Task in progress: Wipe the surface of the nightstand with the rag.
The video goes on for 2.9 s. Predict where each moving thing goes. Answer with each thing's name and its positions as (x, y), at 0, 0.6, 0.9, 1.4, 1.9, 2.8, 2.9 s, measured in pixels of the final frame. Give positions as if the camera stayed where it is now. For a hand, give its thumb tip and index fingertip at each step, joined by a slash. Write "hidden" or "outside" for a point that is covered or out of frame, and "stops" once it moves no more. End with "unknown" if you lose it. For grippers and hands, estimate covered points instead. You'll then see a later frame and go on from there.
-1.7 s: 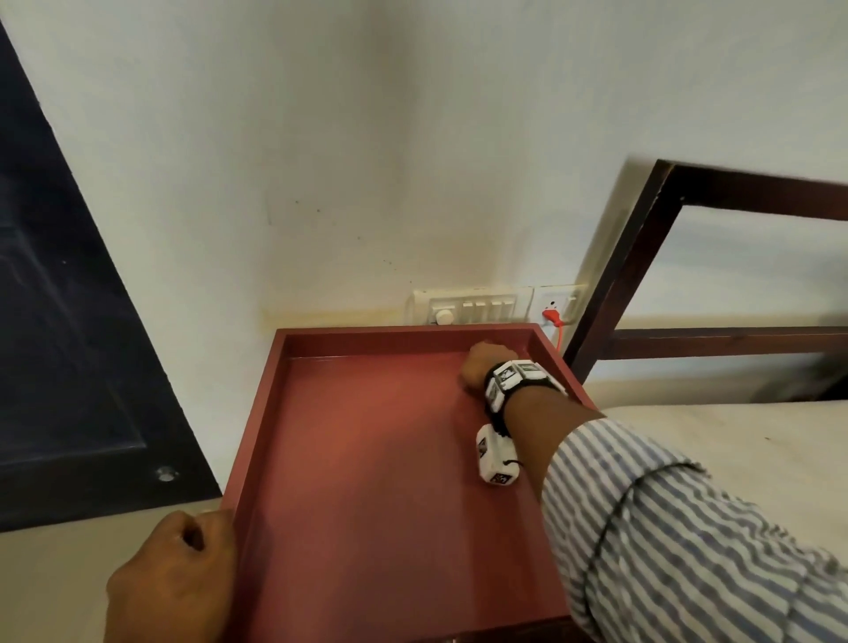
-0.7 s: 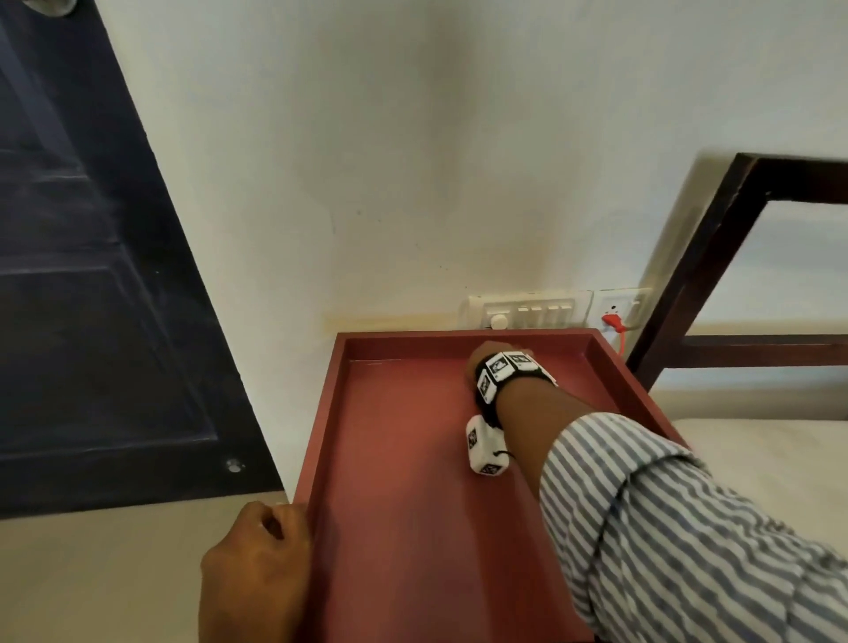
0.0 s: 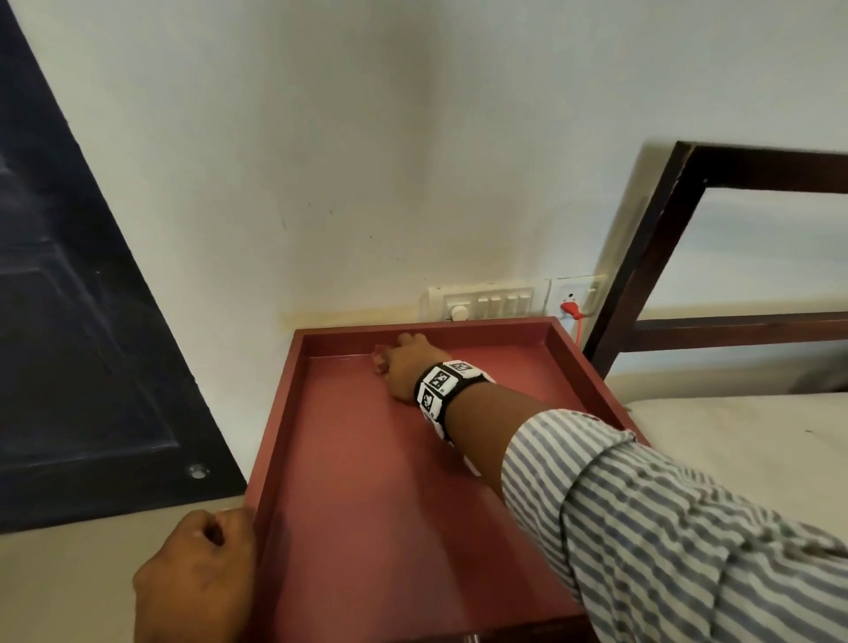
red checked rag: (382, 359) hidden hidden hidden hidden (557, 522) (530, 529)
left hand: (233, 497)/(247, 541) (229, 502)/(247, 541) (228, 504)/(242, 543) (212, 507)/(236, 553) (196, 509)/(227, 538) (227, 500)/(219, 532) (227, 501)/(212, 531)
right hand: (393, 375)/(381, 369) (519, 397)/(527, 384) (519, 377)/(526, 363) (550, 448)/(553, 447) (464, 495)/(483, 489) (555, 535)/(550, 506) (536, 548)/(529, 517)

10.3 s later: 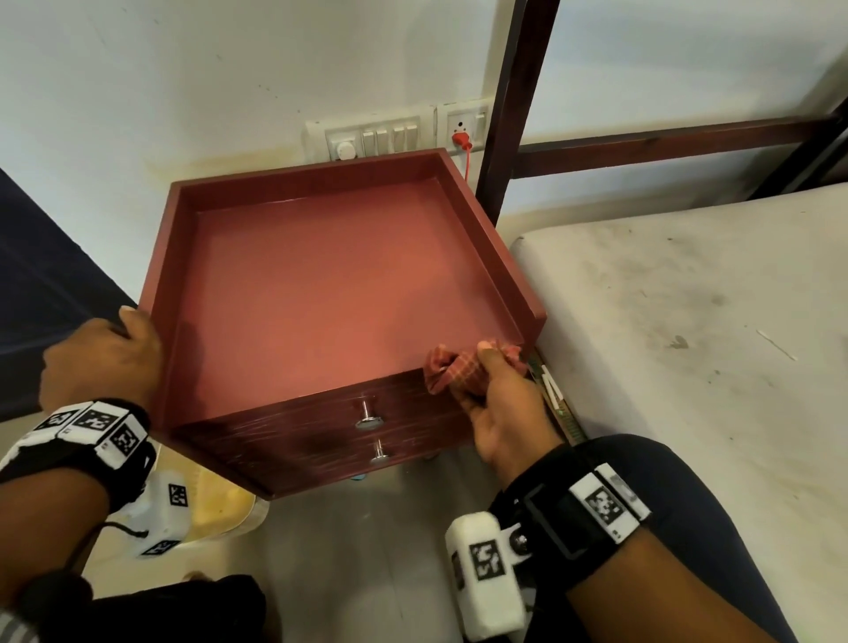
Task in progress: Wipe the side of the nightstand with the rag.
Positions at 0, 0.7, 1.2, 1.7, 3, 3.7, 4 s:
red checked rag: (464, 369) (405, 382) (391, 392) (389, 397) (414, 386) (420, 382) (490, 352)
left hand: (133, 306)/(136, 361) (126, 305)/(132, 354) (125, 309)/(133, 357) (114, 309)/(129, 358) (111, 301)/(128, 358) stops
right hand: (476, 345)/(475, 344) (412, 362)/(414, 372) (402, 369)/(406, 379) (401, 372)/(404, 384) (425, 364)/(432, 368) (435, 356)/(450, 371) (506, 333)/(519, 344)

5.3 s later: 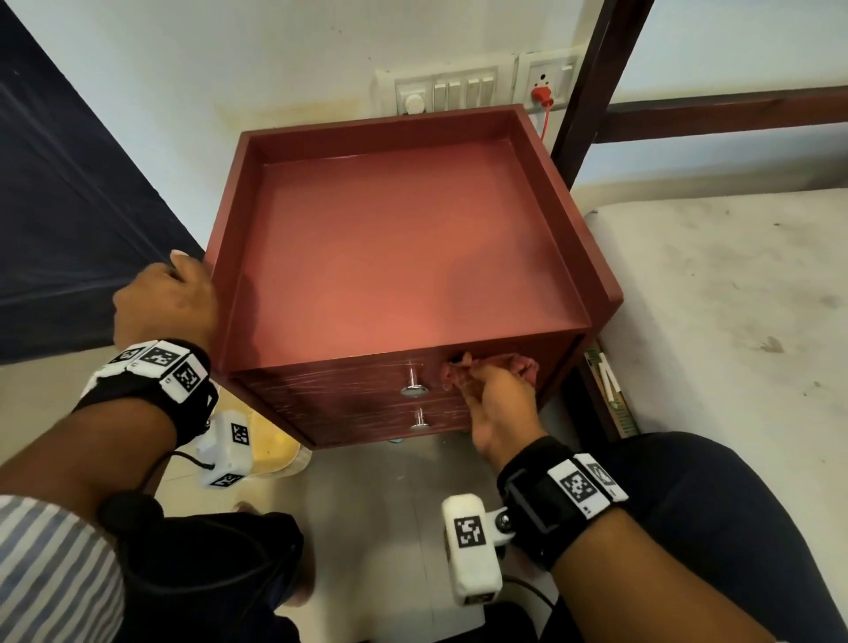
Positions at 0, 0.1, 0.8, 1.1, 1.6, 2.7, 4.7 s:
red checked rag: (490, 371) (497, 372) (514, 374) (524, 360) (497, 381) (515, 406) hidden
left hand: (176, 248)/(188, 294) (177, 250)/(187, 294) (179, 247)/(193, 290) (180, 248)/(191, 292) (178, 249)/(190, 296) (180, 248)/(187, 293) (196, 248)/(201, 302)
right hand: (470, 377)/(486, 354) (481, 378)/(494, 357) (529, 360)/(529, 348) (521, 352)/(541, 343) (495, 383)/(519, 360) (499, 398)/(520, 404) unknown

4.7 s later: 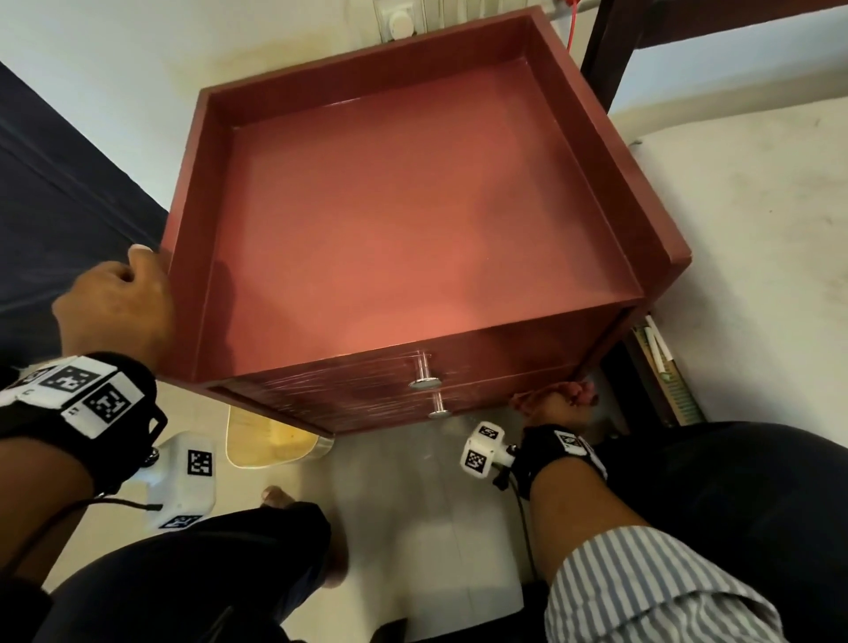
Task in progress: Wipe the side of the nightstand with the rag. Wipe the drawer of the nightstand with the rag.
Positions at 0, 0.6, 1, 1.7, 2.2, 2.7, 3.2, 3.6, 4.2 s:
red checked rag: hidden hidden (531, 399) (528, 347) (334, 424) (301, 465) (321, 488) (322, 443) (297, 425)
left hand: (136, 241)/(163, 303) (133, 244)/(162, 301) (132, 244)/(155, 308) (112, 244)/(148, 293) (140, 334)/(139, 343) (305, 460)/(314, 456) (297, 472)/(296, 467) (321, 433)/(319, 430) (288, 399)/(294, 395)

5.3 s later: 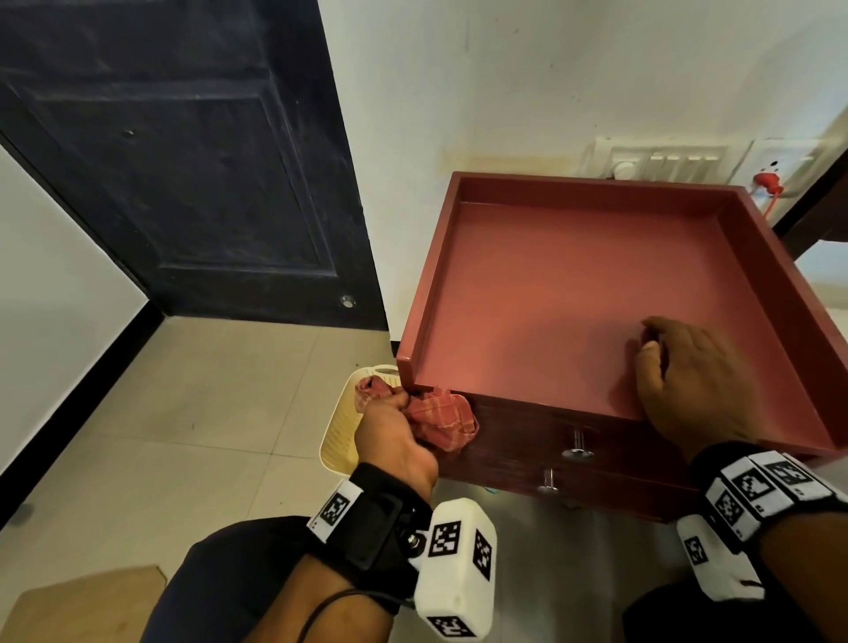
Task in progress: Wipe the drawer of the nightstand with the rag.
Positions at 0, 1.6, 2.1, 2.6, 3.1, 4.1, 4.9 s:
red checked rag: (427, 412) (449, 482) (479, 484) (459, 471) (467, 428) (499, 434) (547, 445)
left hand: (414, 396)/(419, 381) (413, 465)/(422, 467) (444, 452)/(459, 447) (433, 450)/(456, 445) (438, 404)/(443, 375) (507, 437)/(500, 410) (540, 432)/(542, 414)

